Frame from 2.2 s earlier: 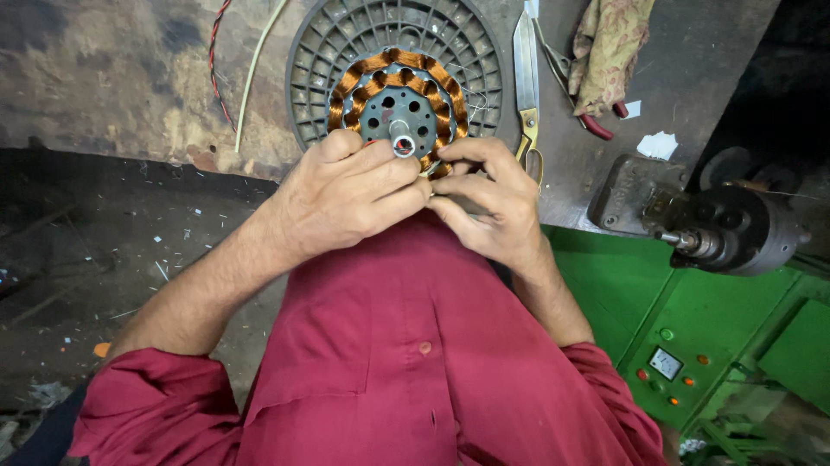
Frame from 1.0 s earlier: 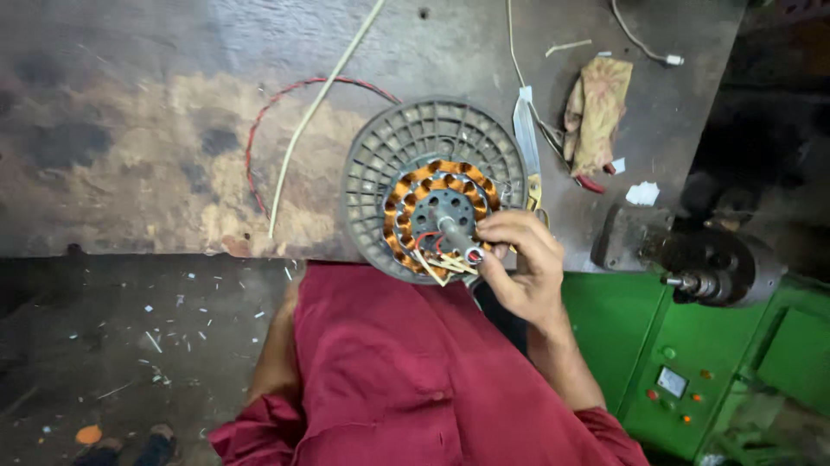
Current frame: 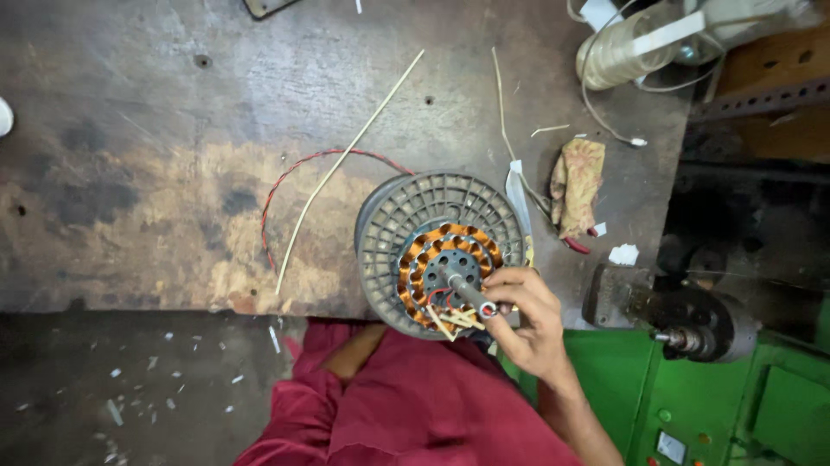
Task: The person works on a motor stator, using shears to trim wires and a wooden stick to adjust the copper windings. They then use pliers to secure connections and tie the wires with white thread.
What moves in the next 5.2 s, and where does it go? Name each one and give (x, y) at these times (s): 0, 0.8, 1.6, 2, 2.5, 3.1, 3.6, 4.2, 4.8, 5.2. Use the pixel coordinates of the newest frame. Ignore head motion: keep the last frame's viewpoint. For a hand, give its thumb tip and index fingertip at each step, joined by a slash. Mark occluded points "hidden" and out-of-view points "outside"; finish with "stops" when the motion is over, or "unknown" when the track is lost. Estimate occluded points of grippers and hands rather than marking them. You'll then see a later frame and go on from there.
copper-wound motor stator: (451, 274) (450, 275) (446, 272) (446, 271) (444, 274) (450, 279) (455, 289) (452, 285) (470, 296) (476, 302)
left hand: (323, 293)/(317, 292) (324, 292)/(317, 292) (326, 290)/(318, 290) (328, 291)/(320, 290) (330, 291)/(321, 290) (284, 339)/(271, 336) (438, 373)/(419, 292) (447, 339)/(431, 262) (492, 322)/(485, 320) (501, 330)/(482, 307)
right hand: (490, 311)/(487, 297) (486, 312)/(486, 300) (482, 305)/(482, 293) (484, 303)/(486, 292) (480, 313)/(483, 302) (488, 307)/(477, 296) (475, 325)/(480, 312) (487, 292)/(488, 287) (479, 301)/(482, 289) (476, 307)/(478, 293)

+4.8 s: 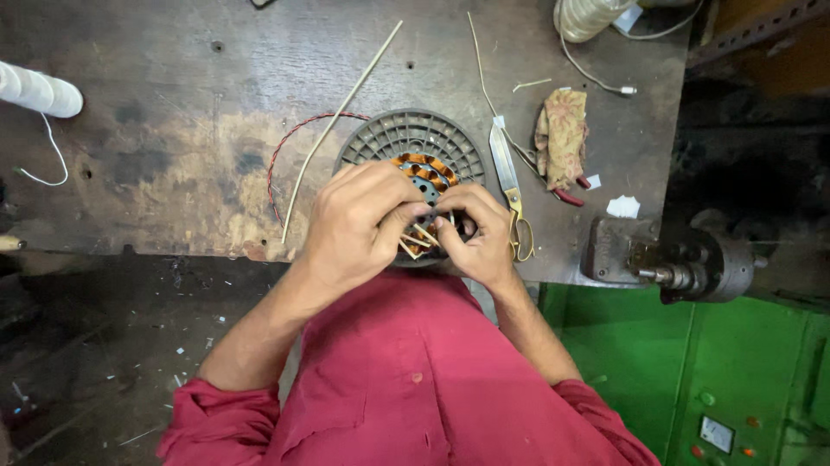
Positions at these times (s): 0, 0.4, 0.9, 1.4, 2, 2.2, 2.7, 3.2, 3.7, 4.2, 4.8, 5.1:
left hand: (421, 207)/(412, 203) (423, 208)/(403, 186) (446, 205)/(421, 197) (434, 203)/(413, 197) (437, 204)/(421, 195) (429, 209)/(425, 194) (436, 199)/(420, 199) (433, 197)/(417, 196) (425, 242)/(425, 234) (407, 225)/(413, 215) (423, 187)/(425, 175) (403, 206)/(392, 170)
right hand: (442, 220)/(443, 208) (434, 221)/(433, 205) (434, 224)/(431, 209) (427, 227)/(428, 204) (424, 217)/(430, 207) (433, 247)/(441, 221) (421, 233)/(431, 228) (416, 221)/(430, 215) (430, 223)/(431, 200) (433, 223)/(428, 203) (438, 222)/(430, 206) (437, 225)/(441, 205)

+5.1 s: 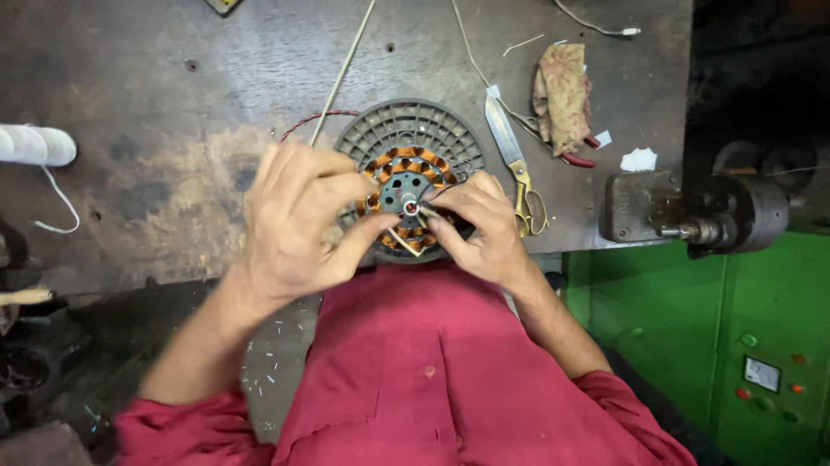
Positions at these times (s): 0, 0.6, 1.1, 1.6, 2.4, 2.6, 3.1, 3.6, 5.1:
copper-wound motor stator: (409, 198) (381, 201) (360, 197) (356, 196) (369, 202) (376, 198) (383, 217) (385, 220) (402, 210)
brass-handled shears: (517, 164) (531, 164) (558, 223) (572, 140) (465, 205) (465, 204) (518, 171) (502, 184) (502, 184)
left hand: (393, 219)/(372, 187) (404, 217)/(403, 196) (389, 215)/(387, 190) (383, 219)/(384, 191) (387, 219)/(390, 198) (396, 215)/(394, 198) (399, 221)/(394, 213) (390, 234)/(390, 222) (405, 237)/(406, 223)
right hand: (439, 223)/(440, 202) (514, 170)/(521, 127) (494, 227)/(514, 214) (472, 200)/(474, 165) (443, 221)/(449, 197) (442, 221)/(444, 197) (492, 169)/(505, 132) (472, 196)/(475, 178) (421, 234)/(428, 224)

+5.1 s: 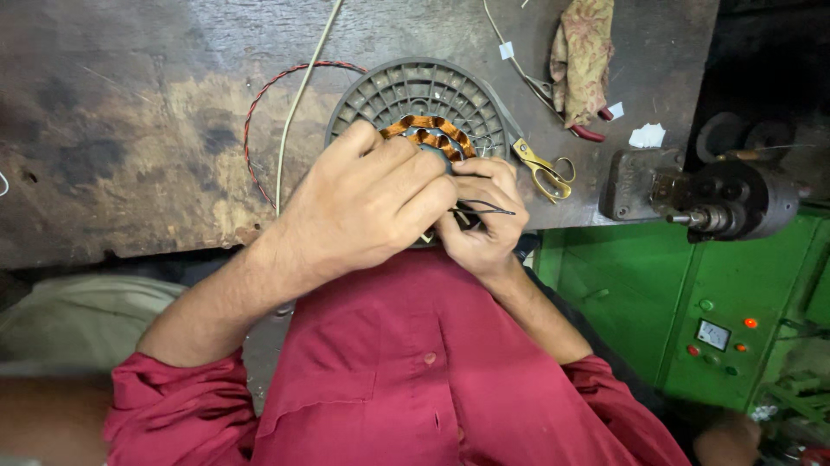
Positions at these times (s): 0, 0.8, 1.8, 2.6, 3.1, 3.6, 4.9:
copper-wound motor stator: (425, 171) (425, 170) (424, 164) (394, 145) (395, 142) (396, 139) (422, 156)
left hand: (435, 204)/(439, 187) (437, 203)/(433, 190) (450, 181)/(432, 172) (428, 158)/(423, 150) (417, 143)/(410, 137) (419, 144)/(404, 142) (451, 152)/(459, 162)
right hand: (438, 199)/(448, 188) (431, 193)/(439, 183) (423, 200)/(437, 174) (405, 186)/(424, 158) (400, 186)/(409, 172) (410, 170)/(416, 145) (432, 187)/(435, 166)

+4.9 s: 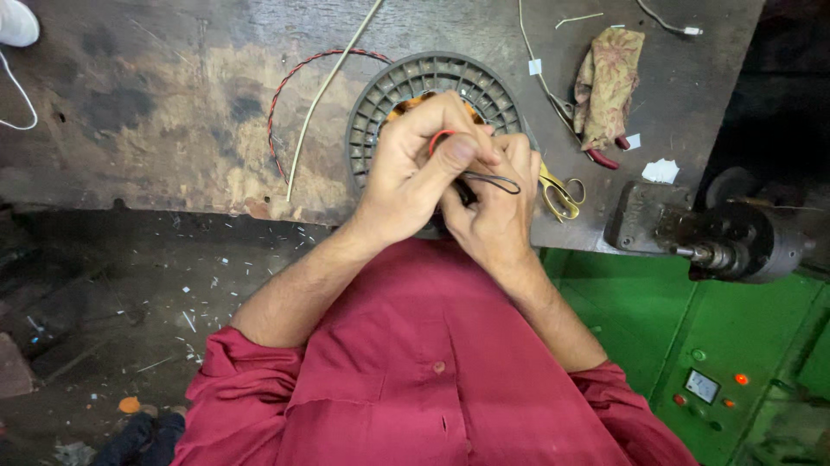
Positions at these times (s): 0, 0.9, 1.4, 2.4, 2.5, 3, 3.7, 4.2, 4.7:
copper-wound motor stator: (438, 145) (426, 136) (432, 142) (435, 134) (434, 133) (435, 127) (414, 146) stops
left hand: (470, 140)/(475, 153) (474, 133)/(464, 152) (457, 142)/(454, 141) (463, 145)/(445, 140) (460, 143)/(442, 133) (475, 129)/(438, 126) (408, 232)/(356, 171) (449, 227)/(370, 157) (257, 214)/(229, 197)
right hand: (442, 180)/(449, 159) (450, 172)/(457, 151) (441, 180)/(451, 157) (435, 186)/(448, 150) (434, 186)/(449, 151) (433, 186)/(447, 150) (509, 190)/(552, 130) (558, 166)/(578, 127) (487, 166)/(491, 135)

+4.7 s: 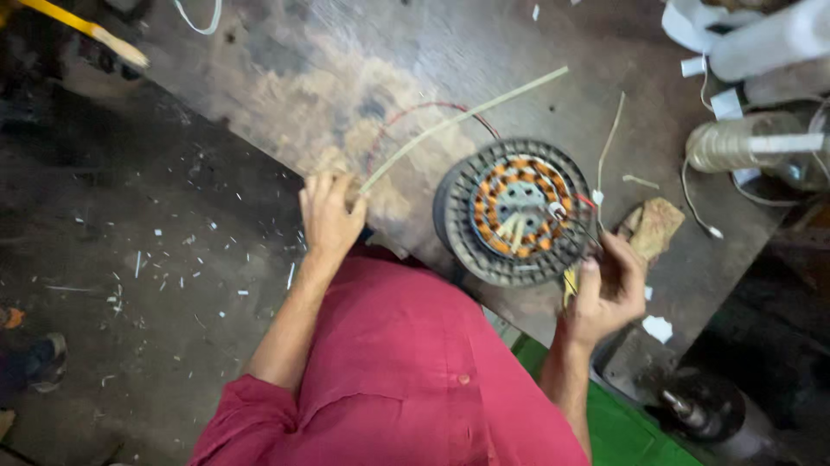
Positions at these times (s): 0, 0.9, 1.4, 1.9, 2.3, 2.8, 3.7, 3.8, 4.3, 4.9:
brass-handled shears: (571, 277) (571, 277) (571, 277) (571, 277) (571, 277) (572, 284) (562, 285) (569, 254) (595, 205) (602, 204)
spool of white thread: hidden outside outside (525, 41) (628, 166) (675, 181) stops
length of white thread: hidden hidden hidden hidden hidden (802, 170) outside (756, 350) (569, 323) (520, 359)
left hand: (363, 198)/(354, 173) outside outside (503, 53)/(530, 14) (623, 165)/(647, 147) (783, 195)/(773, 144) outside/(827, 459) outside outside/(413, 462) outside
right hand: (591, 263)/(609, 243) (471, 259)/(493, 249) (447, 253)/(466, 238) (532, 334)/(558, 329) (598, 388)/(624, 381) (599, 335)/(621, 313) (606, 320)/(558, 319) (613, 285)/(567, 285) (613, 219)/(597, 239) (612, 225)/(608, 229)

